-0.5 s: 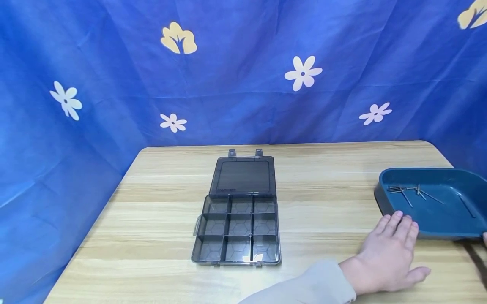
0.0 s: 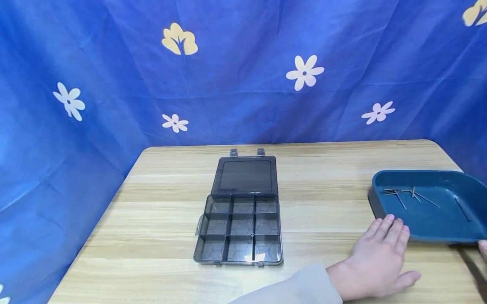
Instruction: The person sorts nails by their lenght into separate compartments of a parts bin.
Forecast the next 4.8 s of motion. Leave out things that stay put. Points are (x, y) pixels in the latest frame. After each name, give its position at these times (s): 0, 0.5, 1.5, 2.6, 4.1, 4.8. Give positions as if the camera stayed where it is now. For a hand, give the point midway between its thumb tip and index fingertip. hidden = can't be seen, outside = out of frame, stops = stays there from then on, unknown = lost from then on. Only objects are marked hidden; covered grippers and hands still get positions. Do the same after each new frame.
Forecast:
teal plastic tub: (430, 206) (421, 208) (402, 210) (370, 207) (350, 220) (349, 225)
long steel nail: (462, 209) (448, 210) (427, 212) (397, 211) (377, 221) (378, 226)
long steel nail: (427, 199) (413, 200) (393, 201) (364, 201) (345, 211) (345, 215)
long steel nail: (400, 199) (387, 200) (368, 202) (339, 202) (319, 213) (319, 217)
left hand: (405, 254) (384, 254) (357, 254) (319, 252) (294, 269) (293, 273)

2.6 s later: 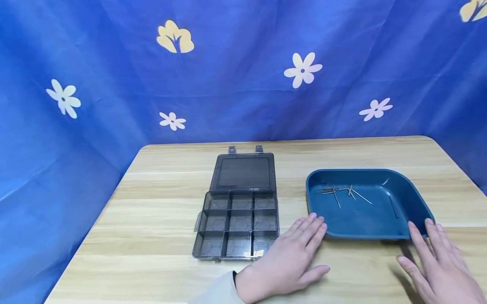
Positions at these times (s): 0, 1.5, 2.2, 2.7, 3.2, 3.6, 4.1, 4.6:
teal plastic tub: (368, 203) (347, 216) (347, 221) stops
long steel nail: (393, 207) (373, 217) (374, 222) (373, 218) (373, 218) (369, 219) (364, 220) (353, 215)
long steel nail: (361, 197) (342, 207) stops
long steel nail: (336, 198) (317, 209) (317, 213) stops
left hand: (317, 247) (292, 264) (291, 268) (254, 224) (213, 200) (215, 200) unknown
right hand: (395, 239) (373, 253) (374, 257) (366, 225) (364, 229) (366, 226) (361, 230) (346, 224)

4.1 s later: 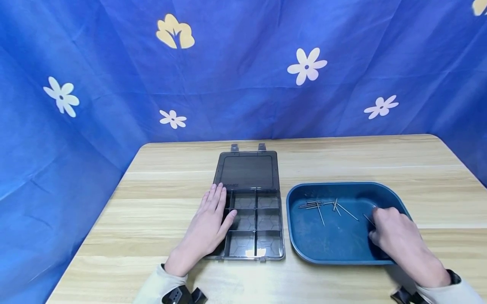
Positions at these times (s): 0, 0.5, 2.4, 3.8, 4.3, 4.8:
long steel nail: (370, 221) (358, 216) (261, 250) (269, 252) stops
right hand: (366, 231) (351, 226) (252, 243) (341, 219) (341, 219) (344, 223)

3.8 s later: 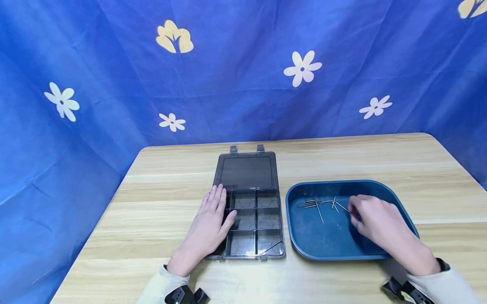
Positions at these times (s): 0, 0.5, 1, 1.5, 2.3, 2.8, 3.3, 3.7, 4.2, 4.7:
long steel nail: (344, 209) (344, 209) (344, 211) (345, 211) (331, 204) (319, 205) (298, 213) (284, 223) (266, 229) (264, 234)
right hand: (339, 216) (339, 216) (342, 221) (342, 222) (332, 214) (320, 215) (299, 221) (281, 227) (268, 236) (265, 242)

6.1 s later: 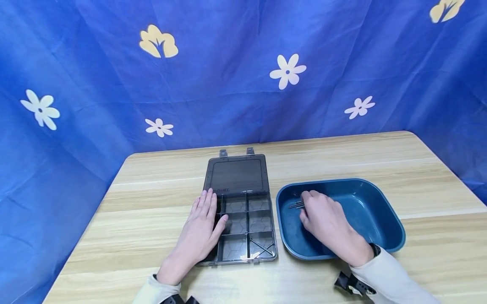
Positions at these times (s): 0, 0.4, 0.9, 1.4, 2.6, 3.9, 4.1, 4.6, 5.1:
long steel nail: hidden hidden (307, 205) (310, 210) (286, 212) (257, 248) (261, 244) stops
right hand: (292, 208) (296, 210) (298, 212) (303, 220) (284, 218) (247, 236) (251, 229) (286, 203) (294, 199)

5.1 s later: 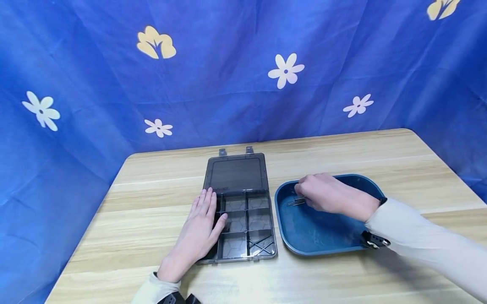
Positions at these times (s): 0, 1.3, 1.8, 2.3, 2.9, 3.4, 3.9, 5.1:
long steel nail: (297, 203) (297, 211) (301, 213) (299, 208) (276, 219) (257, 246) (251, 249) (260, 247)
right hand: (293, 198) (293, 211) (298, 211) (297, 205) (271, 218) (247, 236) (243, 243) (275, 209)

